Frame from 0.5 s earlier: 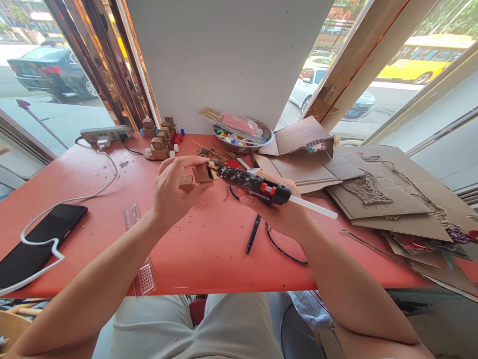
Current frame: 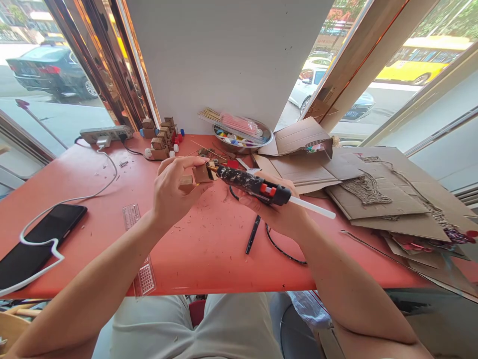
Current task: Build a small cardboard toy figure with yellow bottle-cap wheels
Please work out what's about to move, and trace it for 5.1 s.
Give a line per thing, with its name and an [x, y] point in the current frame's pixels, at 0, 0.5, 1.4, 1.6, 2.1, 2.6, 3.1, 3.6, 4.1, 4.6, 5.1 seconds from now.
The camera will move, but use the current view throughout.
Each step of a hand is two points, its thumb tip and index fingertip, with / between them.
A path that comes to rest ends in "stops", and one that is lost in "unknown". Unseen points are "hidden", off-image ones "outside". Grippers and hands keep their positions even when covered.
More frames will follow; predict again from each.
small folded cardboard box: [203, 174] [203, 173] [201, 170] [201, 169] [199, 169] [199, 168] [196, 163] [215, 178] [225, 191] stops
black hot glue gun: [253, 185] [255, 186] [254, 188] [253, 188] [253, 190] [253, 191] [236, 199] [224, 225] stops
left hand: [212, 179]/[203, 164] [212, 179]/[202, 165] [206, 175]/[198, 162] [203, 174]/[197, 161] [200, 173]/[194, 159] [200, 173]/[194, 158] [198, 171]/[182, 158] [225, 189]/[200, 177] [230, 202]/[214, 185] [231, 205]/[216, 191] [229, 203]/[216, 194]
right hand: [228, 195]/[242, 196] [231, 194]/[241, 196] [231, 196]/[244, 200] [237, 198]/[246, 200] [234, 199]/[247, 202] [231, 202]/[248, 203] [236, 214]/[240, 210] [228, 207]/[228, 204] [230, 206]/[227, 196] [231, 205]/[226, 196] [233, 203]/[230, 199]

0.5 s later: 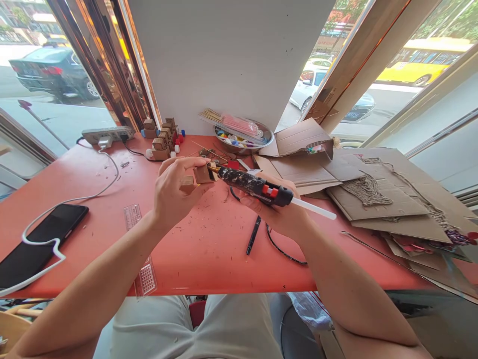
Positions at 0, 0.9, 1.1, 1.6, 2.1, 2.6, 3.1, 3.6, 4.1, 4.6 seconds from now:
small folded cardboard box: [204, 174] [202, 171] [202, 170] [200, 169] [201, 169] [197, 163] [216, 179] [226, 192] stops
black hot glue gun: [255, 186] [255, 189] [254, 189] [254, 191] [254, 191] [237, 200] [225, 225] stops
left hand: [213, 180]/[203, 165] [207, 176]/[199, 162] [204, 175]/[198, 161] [201, 174]/[196, 160] [201, 174]/[195, 159] [199, 171]/[184, 159] [226, 190]/[202, 177] [231, 203]/[216, 186] [232, 205]/[217, 192] [230, 203]/[217, 194]
right hand: [232, 195]/[242, 197] [232, 197]/[245, 201] [238, 199]/[247, 201] [235, 200]/[248, 203] [233, 203]/[249, 204] [237, 214]/[241, 210] [229, 207]/[229, 204] [231, 206]/[228, 197] [232, 206]/[227, 197] [234, 203]/[231, 199]

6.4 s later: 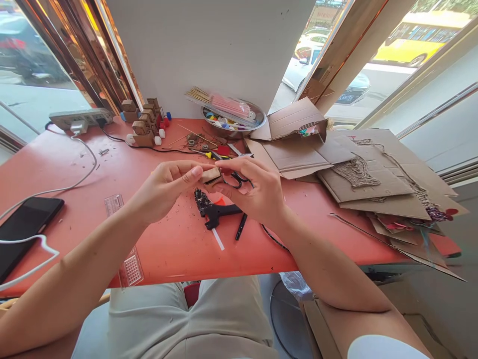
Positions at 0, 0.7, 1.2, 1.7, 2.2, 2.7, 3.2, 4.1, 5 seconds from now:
small folded cardboard box: [212, 177] [213, 178] [212, 179] [212, 183] [210, 190] [212, 196] [212, 198] [212, 192] [212, 196]
left hand: [216, 168]/[222, 177] [218, 177]/[221, 176] [219, 170]/[208, 195] [217, 170]/[212, 193] [215, 176]/[204, 197] [215, 183]/[218, 191] [215, 184]/[216, 198] [219, 188]/[208, 200] [221, 191]/[215, 206]
right hand: [210, 183]/[208, 168] [208, 183]/[208, 169] [207, 182]/[209, 171] [207, 189]/[200, 170] [208, 198]/[198, 184] [208, 204]/[202, 191] [210, 201]/[206, 193] [213, 195]/[209, 186] [219, 212]/[216, 196]

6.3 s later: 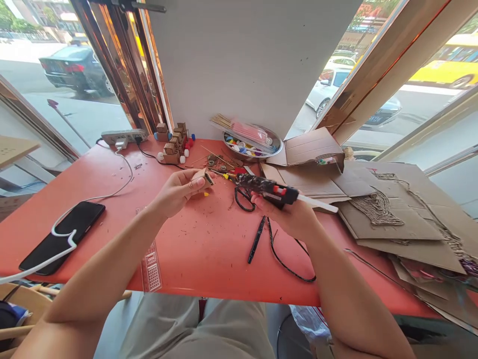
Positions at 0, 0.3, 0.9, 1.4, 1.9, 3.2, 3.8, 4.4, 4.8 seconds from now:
small folded cardboard box: [202, 179] [208, 183] [209, 183] [209, 182] [208, 181] [202, 178] [208, 185] [230, 211] [230, 212]
black hot glue gun: [267, 189] [260, 191] [255, 192] [255, 193] [254, 192] [253, 201] [234, 236] [240, 230] [240, 230]
left hand: [207, 178]/[211, 179] [216, 185]/[217, 184] [220, 187]/[219, 184] [217, 184]/[219, 183] [218, 183]/[219, 183] [213, 180]/[212, 177] [208, 178]/[213, 188] [236, 207]/[236, 218] [238, 205]/[240, 210]
right hand: [251, 199]/[252, 202] [251, 201]/[250, 212] [245, 199]/[247, 210] [246, 196]/[242, 215] [247, 197]/[242, 212] [236, 206]/[246, 215] [243, 240]/[235, 230] [229, 219]/[221, 207] [228, 223]/[226, 207]

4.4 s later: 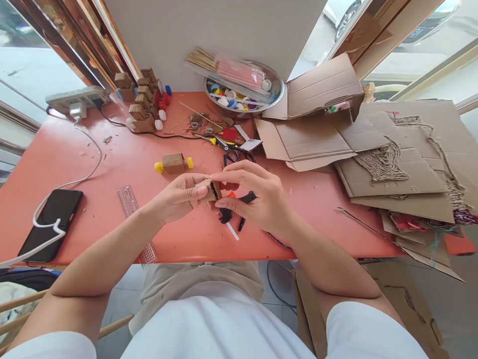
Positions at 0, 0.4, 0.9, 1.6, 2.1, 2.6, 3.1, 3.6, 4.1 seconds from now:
small folded cardboard box: [211, 190] [212, 191] [215, 194] [214, 200] [209, 203] [216, 183] [214, 185] stops
left hand: [215, 189]/[221, 195] [217, 185]/[225, 186] [219, 188]/[224, 190] [221, 185]/[224, 189] [217, 177]/[217, 196] [208, 184]/[225, 183] [209, 189]/[210, 192] [207, 182]/[220, 168] [204, 180]/[215, 170]
right hand: [208, 201]/[201, 186] [210, 203]/[207, 185] [215, 192]/[211, 189] [205, 202]/[216, 195] [195, 210]/[216, 195] [213, 188]/[234, 176] [210, 188]/[225, 182] [219, 183]/[224, 187] [218, 184]/[220, 188]

